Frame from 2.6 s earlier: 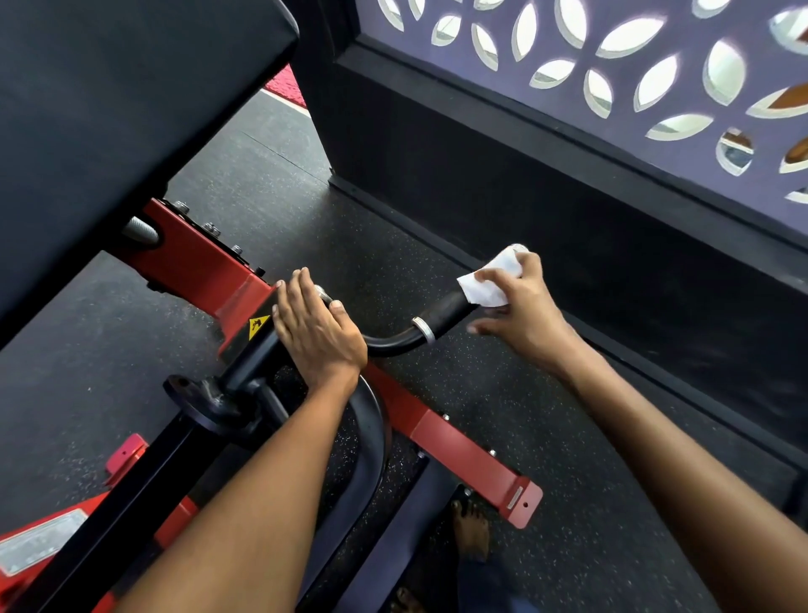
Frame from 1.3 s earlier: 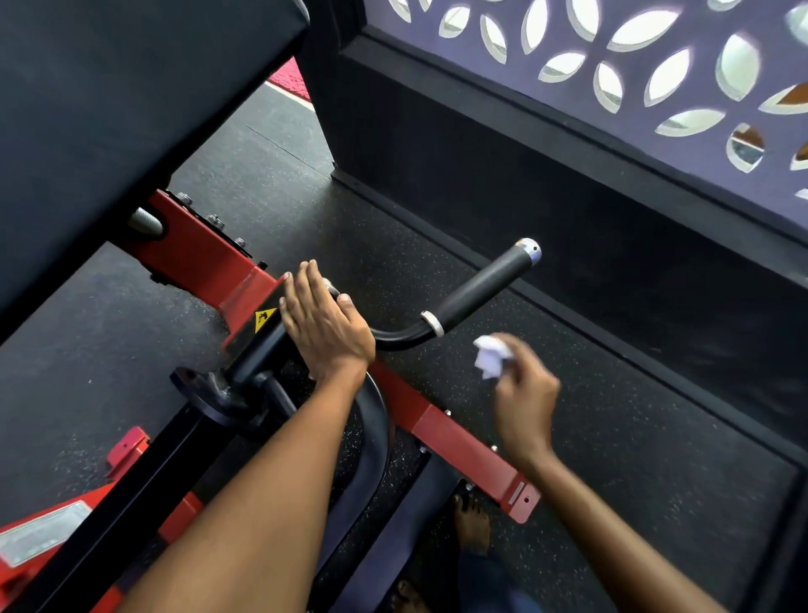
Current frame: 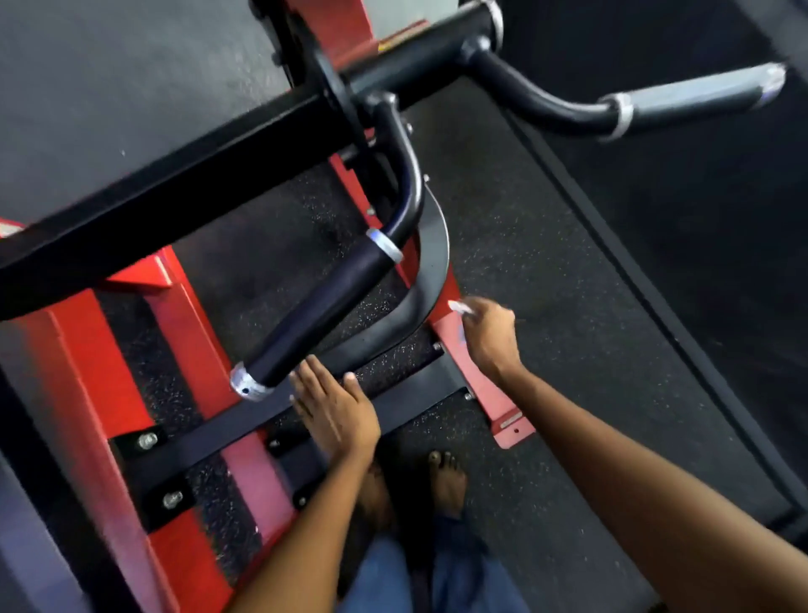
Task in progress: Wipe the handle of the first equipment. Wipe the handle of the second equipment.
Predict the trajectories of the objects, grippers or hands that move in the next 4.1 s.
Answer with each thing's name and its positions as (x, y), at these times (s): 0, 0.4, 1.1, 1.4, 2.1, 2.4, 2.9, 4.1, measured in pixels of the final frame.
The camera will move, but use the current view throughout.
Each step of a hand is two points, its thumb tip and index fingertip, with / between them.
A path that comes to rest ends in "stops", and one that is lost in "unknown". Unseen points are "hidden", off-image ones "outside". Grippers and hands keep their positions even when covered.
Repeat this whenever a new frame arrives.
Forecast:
white cleaning wipe: (461, 308) (430, 279) (357, 337) (381, 362) (413, 357) hidden hidden hidden
left hand: (348, 376)/(314, 365) (314, 376)/(278, 374) (308, 376)/(272, 366) (309, 378)/(274, 364) (237, 425)/(241, 418) unknown
right hand: (473, 315)/(457, 307) (439, 297)/(422, 273) (366, 348)/(360, 332) (409, 353)/(374, 349) (415, 354)/(416, 374) unknown

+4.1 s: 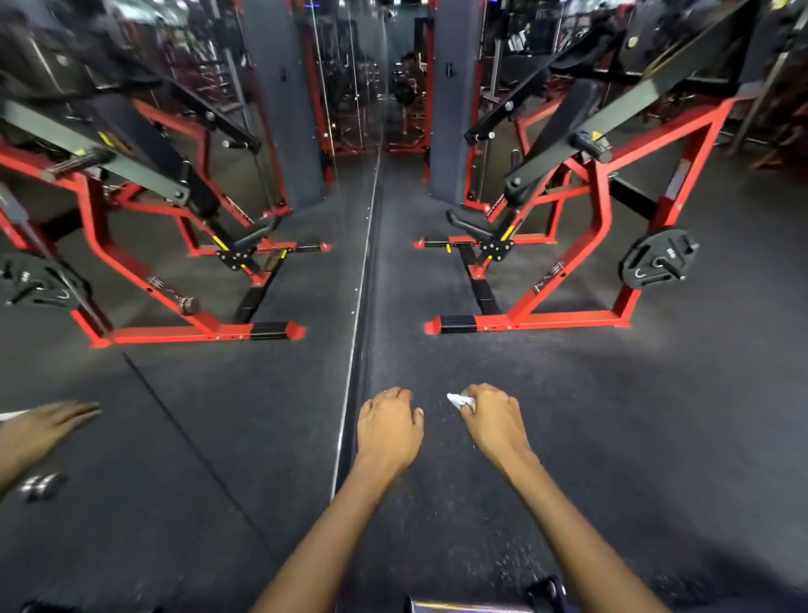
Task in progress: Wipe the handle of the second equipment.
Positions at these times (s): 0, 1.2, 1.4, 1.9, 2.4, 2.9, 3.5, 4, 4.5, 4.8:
white cleaning wipe: (461, 401) (450, 215) (448, 195) (446, 155) (442, 139) (447, 129) (472, 128) (487, 128) (488, 137) (480, 138)
left hand: (415, 399)/(408, 390) (427, 202)/(424, 202) (429, 182)/(427, 183) (432, 148)/(431, 151) (428, 131)/(428, 133) (438, 126)/(439, 126) (463, 122)/(466, 119) (483, 125)/(488, 117) stops
right hand: (464, 394)/(463, 393) (450, 206)/(452, 210) (449, 187)/(451, 191) (446, 153)/(448, 155) (441, 133)/(442, 137) (448, 128)/(446, 129) (473, 127)/(474, 126) (487, 128)/(486, 129) (485, 135)/(491, 137) (477, 138)/(482, 138)

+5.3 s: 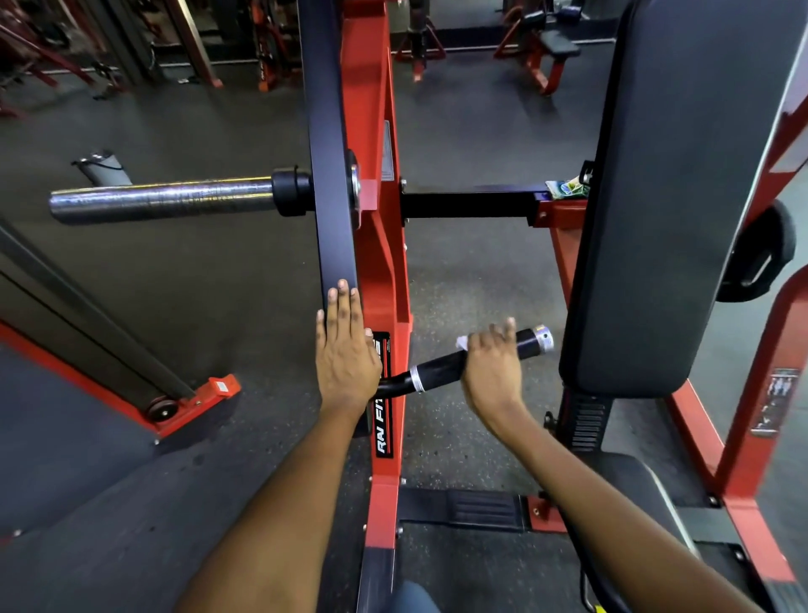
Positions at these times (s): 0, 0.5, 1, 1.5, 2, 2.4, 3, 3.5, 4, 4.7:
white cleaning wipe: (465, 343) (486, 408) (457, 387) (518, 352) (514, 319) (445, 367) (416, 368) (466, 410) (474, 386) (455, 368)
right hand: (481, 355)/(481, 341) (520, 412)/(502, 383) (443, 397)/(440, 385) (536, 384)/(527, 333) (541, 347)/(520, 307) (438, 393)/(411, 373) (432, 373)/(424, 359) (459, 410)/(444, 392) (478, 394)/(468, 373) (449, 396)/(423, 365)

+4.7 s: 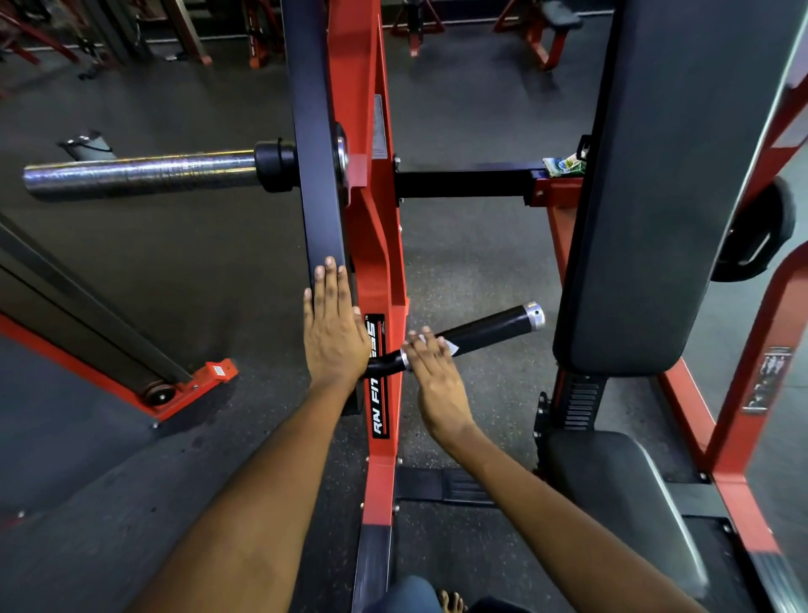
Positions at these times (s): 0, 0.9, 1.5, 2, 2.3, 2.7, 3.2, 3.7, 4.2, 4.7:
white cleaning wipe: (444, 346) (493, 315) (497, 355) (418, 344) (500, 320) (447, 383) (438, 367) (525, 309) (520, 312) (413, 365)
right hand: (439, 375)/(412, 344) (515, 333)/(500, 301) (505, 354)/(485, 341) (415, 350)/(411, 362) (514, 303)/(506, 312) (459, 386)/(447, 371) (430, 376)/(427, 366) (531, 311)/(524, 308) (522, 330)/(514, 299) (431, 391)/(399, 370)

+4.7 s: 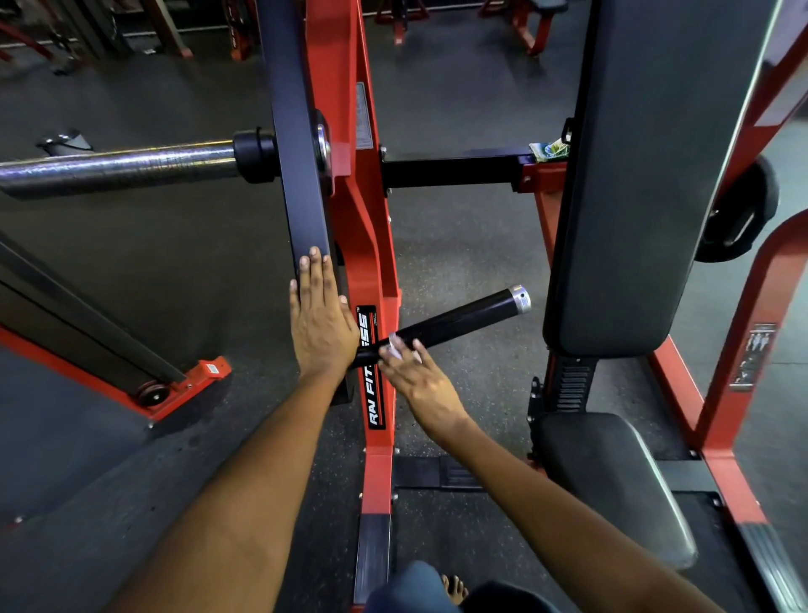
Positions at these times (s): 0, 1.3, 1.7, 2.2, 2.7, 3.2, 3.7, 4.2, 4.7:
white cleaning wipe: (403, 353) (479, 320) (400, 326) (451, 326) (503, 325) (725, 443) outside outside outside
left hand: (335, 299)/(316, 259) (333, 300)/(316, 260) (334, 299)/(316, 260) (335, 299)/(316, 260) (339, 298)/(317, 257) (609, 377)/(609, 335) outside outside outside
right hand: (421, 378)/(389, 358) (488, 330)/(477, 307) (415, 359)/(387, 336) (398, 340)/(387, 331) (526, 348)/(503, 320) (749, 464)/(726, 436) outside outside outside

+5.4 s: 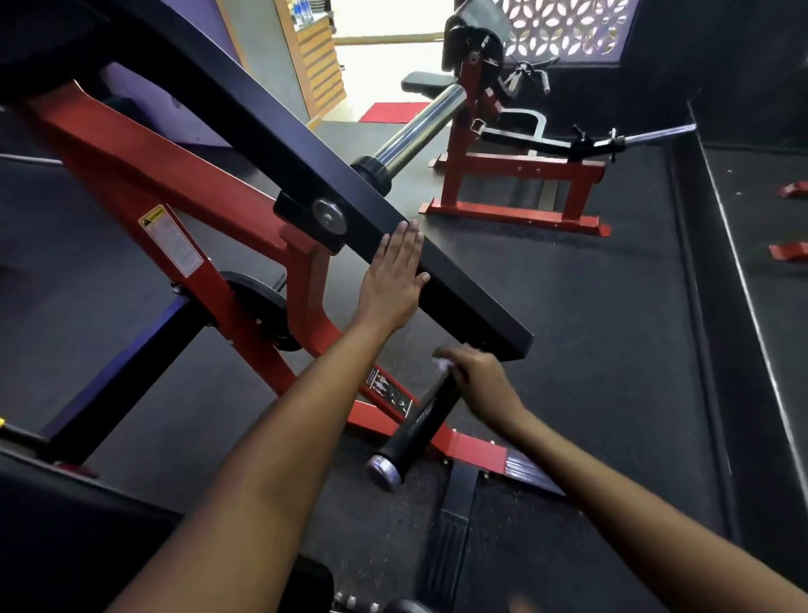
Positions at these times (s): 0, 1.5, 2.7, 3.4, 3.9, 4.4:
white cleaning wipe: (444, 364) (433, 407) (428, 382) hidden hidden hidden
right hand: (448, 367)/(436, 363) (434, 430)/(427, 420) (434, 387)/(422, 382) (437, 421)/(416, 399) (416, 401)/(406, 398) (441, 465)/(408, 455)

